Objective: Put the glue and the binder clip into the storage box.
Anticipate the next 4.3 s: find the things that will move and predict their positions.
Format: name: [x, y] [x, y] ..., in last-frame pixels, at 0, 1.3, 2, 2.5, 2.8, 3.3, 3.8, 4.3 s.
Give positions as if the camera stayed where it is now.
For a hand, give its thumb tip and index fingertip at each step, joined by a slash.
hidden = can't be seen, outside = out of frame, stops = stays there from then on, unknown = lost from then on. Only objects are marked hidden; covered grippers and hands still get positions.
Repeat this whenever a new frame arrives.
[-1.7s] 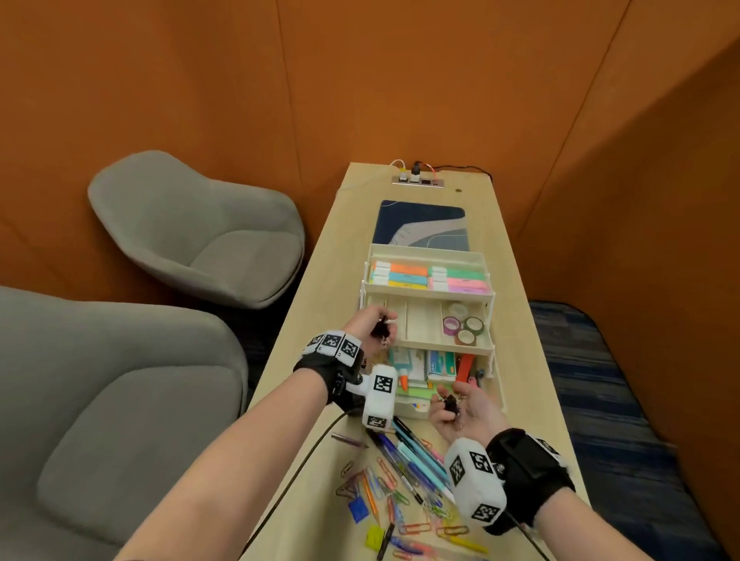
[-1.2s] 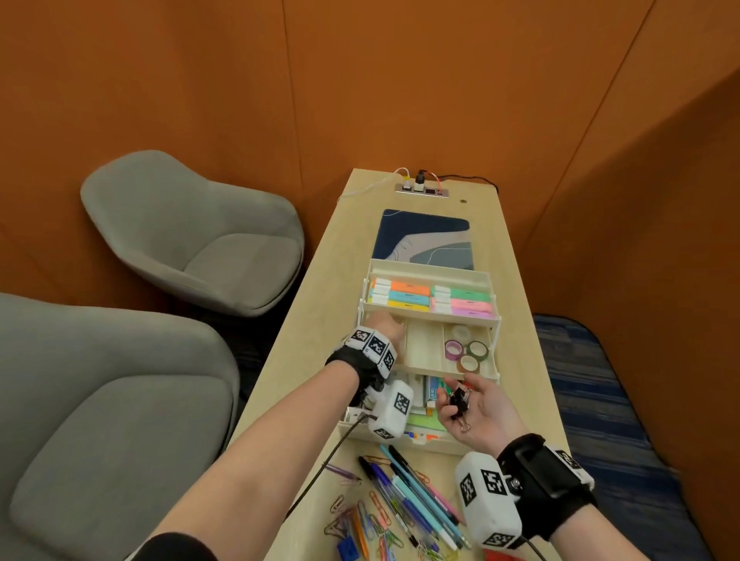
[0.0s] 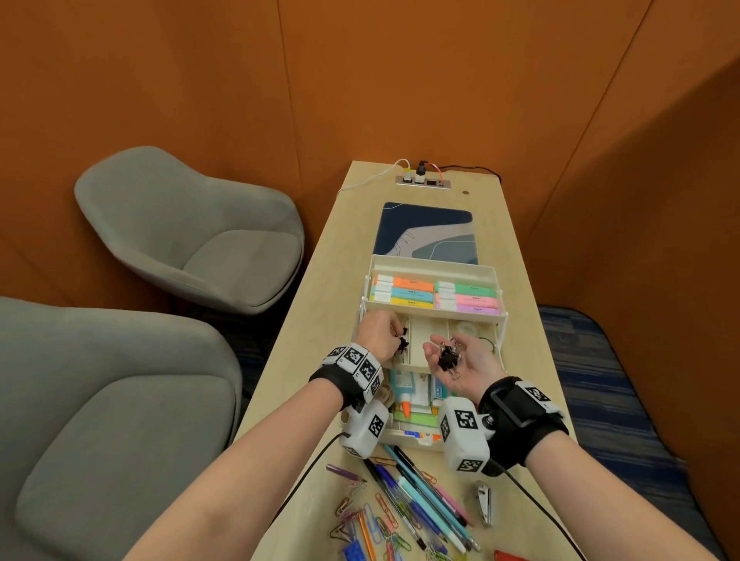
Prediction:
small bunch of black binder clips: [401, 344] [395, 323] stops
handful of black binder clips: [447, 357] [440, 344] [400, 340] stops
left hand: [394, 334]/[400, 331] [392, 351]/[404, 345] [386, 344]/[388, 340] [395, 347]/[398, 332] [388, 342]/[399, 334] [383, 344]/[392, 322] [388, 342]/[390, 330] [388, 337]/[395, 328]
right hand: [450, 334]/[430, 339] [431, 331]/[426, 328] [399, 331]/[400, 322] [406, 333]/[401, 319] [411, 337]/[403, 324] [407, 358]/[396, 344] [406, 356]/[401, 336] [406, 350]/[397, 338]

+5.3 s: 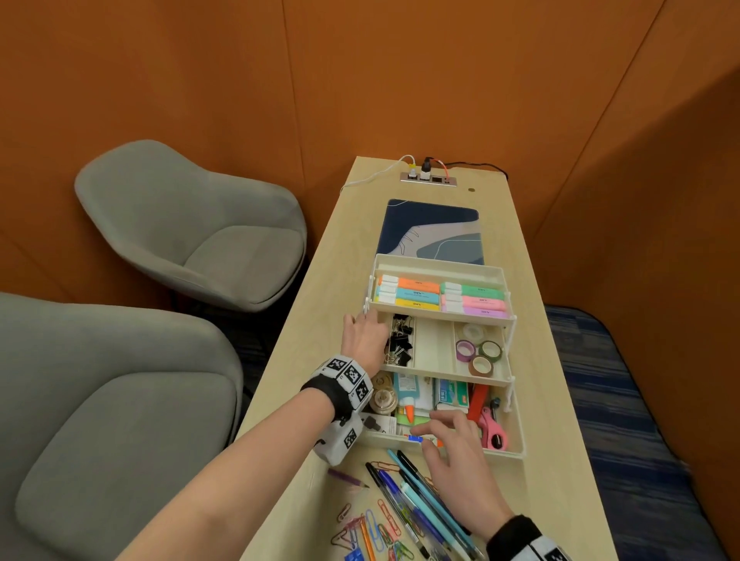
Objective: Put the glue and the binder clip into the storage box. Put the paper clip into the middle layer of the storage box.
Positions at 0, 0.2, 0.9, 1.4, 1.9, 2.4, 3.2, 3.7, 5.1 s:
left hand: [373, 340]/[382, 339] [379, 334]/[384, 330] [366, 316]/[368, 312] [377, 317]/[379, 310] [405, 318]/[405, 313] [394, 329]/[405, 321] [392, 328]/[402, 319] [392, 331]/[405, 326] [394, 398]/[399, 386]
right hand: [422, 439]/[405, 435] [421, 433]/[405, 426] [388, 359]/[390, 360] [396, 351]/[397, 351] [430, 371]/[432, 369] [436, 395]/[436, 400] [435, 405]/[434, 409] [436, 416]/[435, 421] [476, 492]/[472, 492]

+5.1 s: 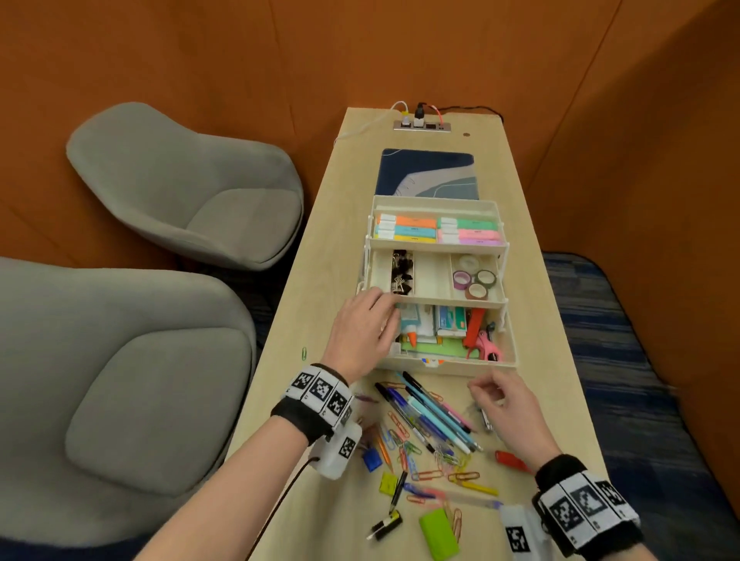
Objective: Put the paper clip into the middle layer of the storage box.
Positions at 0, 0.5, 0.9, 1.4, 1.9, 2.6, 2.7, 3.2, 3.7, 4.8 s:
black and yellow pencil lead case: [386, 525] [386, 525] [386, 525] [378, 507] [367, 498] [348, 482] stops
translucent pen with blue ends: [451, 496] [451, 496] [451, 496] [476, 514] [513, 555] stops
large orange paper clip: [457, 524] [457, 524] [457, 524] [457, 524] [460, 524] [466, 523] [467, 523] [488, 543] stops
left hand: [397, 314]/[401, 305] [323, 445]/[330, 440] [392, 522]/[371, 507] [377, 510]/[367, 508] [415, 492]/[421, 473] [432, 479]/[430, 445] [428, 468]/[429, 444] [434, 455]/[440, 457] [443, 440]/[446, 439] [420, 413]/[425, 423]
right hand: [473, 391]/[469, 390] [507, 492]/[501, 489] [460, 523]/[456, 520] [484, 490]/[487, 483] [456, 534]/[427, 495] [467, 514]/[467, 510] [467, 511]/[468, 505] [477, 488]/[473, 490] [465, 468]/[459, 452] [471, 436]/[472, 448]

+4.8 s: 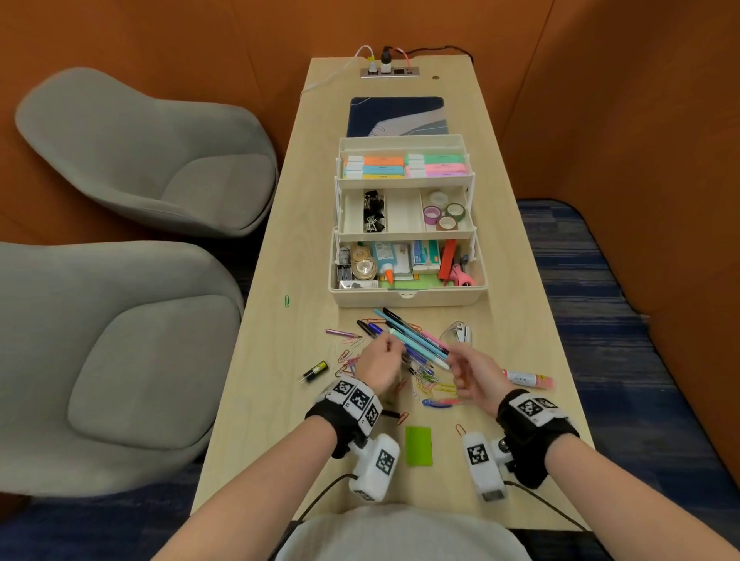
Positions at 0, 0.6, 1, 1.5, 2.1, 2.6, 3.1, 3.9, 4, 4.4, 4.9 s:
bunch of small colored paper clips: [428, 376] [431, 373] [433, 371] [459, 371] [441, 372] hidden hidden hidden [394, 349] [410, 357] [413, 354]
left hand: [399, 338]/[404, 347] [418, 379]/[411, 357] [425, 368]/[420, 359] [397, 348]/[403, 353] [318, 291]/[330, 303] [295, 296]/[283, 300] [306, 318]/[297, 319] [312, 333]/[308, 338] [306, 331]/[304, 337] [290, 332]/[292, 334] [290, 333]/[297, 332]
right hand: [446, 353]/[448, 362] [425, 376]/[433, 368] [437, 373]/[442, 372] [452, 363]/[446, 360] [430, 336]/[435, 360] [393, 338]/[387, 356] [355, 341]/[344, 336] [372, 335]/[374, 342] [385, 341]/[388, 343] [397, 343]/[406, 350] [405, 341]/[398, 343]

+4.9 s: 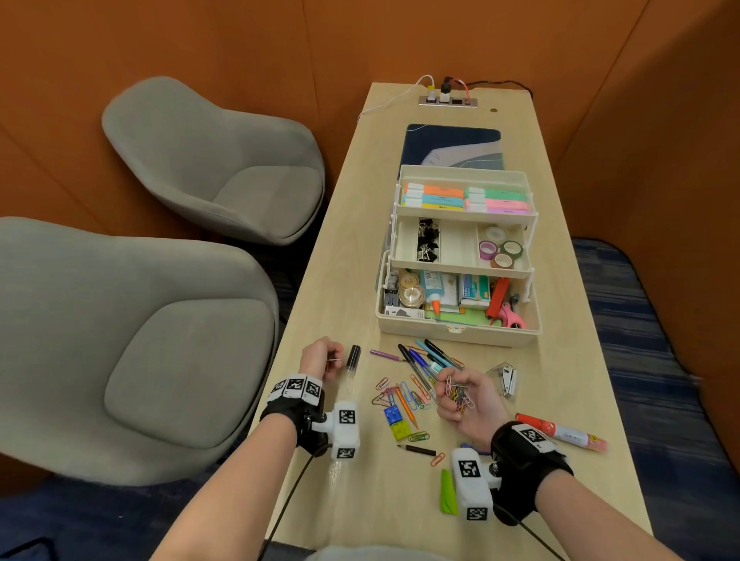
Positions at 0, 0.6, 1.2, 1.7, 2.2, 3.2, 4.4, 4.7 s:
bunch of small colored paper clips: [460, 394] [502, 411] [541, 419] [534, 409] [519, 398] [479, 357] [402, 246] [405, 248]
black and yellow pencil lead case: [354, 356] [358, 324] [474, 317] hidden hidden hidden hidden hidden
green paper clip: [342, 325] [342, 325] [342, 325] [342, 325] [342, 325] [342, 325] [342, 325] [334, 339]
left hand: [332, 352]/[339, 352] [362, 326]/[348, 328] [458, 327]/[448, 319] [448, 322]/[445, 319] [443, 267]/[452, 300] [401, 226]/[399, 232] [318, 329]/[329, 326] [342, 349]/[326, 342]
right hand: [451, 379]/[445, 380] [492, 371]/[492, 401] [529, 372]/[525, 406] [521, 368]/[519, 398] [518, 370]/[508, 388] [480, 333]/[453, 342] [408, 230]/[409, 235] [418, 294]/[409, 292]

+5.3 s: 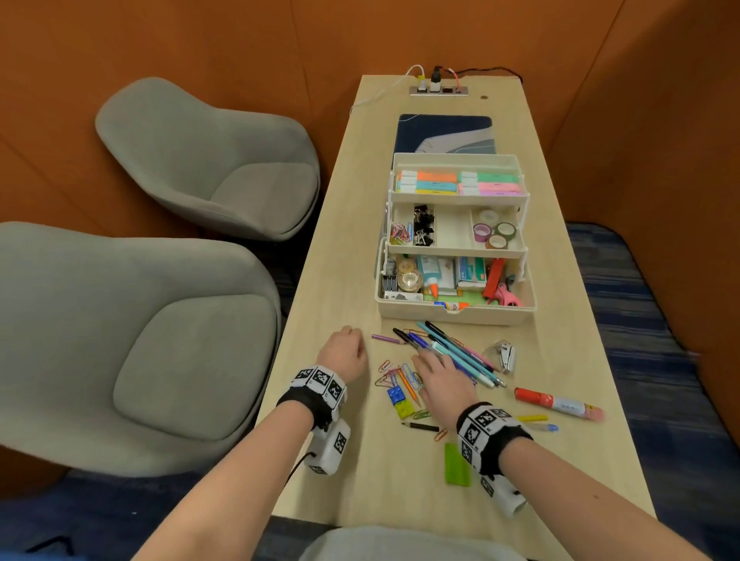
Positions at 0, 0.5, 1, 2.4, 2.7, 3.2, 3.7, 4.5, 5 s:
bunch of larger colored paper clips: [386, 375] [383, 375] [385, 374] hidden [382, 361] [377, 362] hidden hidden hidden
left hand: [362, 346]/[361, 346] [368, 356]/[380, 349] [380, 376]/[375, 359] [373, 345]/[372, 357] [385, 350]/[393, 356] [391, 332]/[385, 355] [393, 382]/[391, 372] [381, 365]/[375, 375] [429, 382]/[417, 402]
right hand: [422, 383]/[413, 351] [423, 380]/[410, 367] [427, 376]/[416, 365] [427, 382]/[430, 386] [445, 374]/[447, 372] [443, 369]/[436, 384] [436, 400]/[432, 400] [425, 400]/[424, 400] [438, 403]/[444, 403]

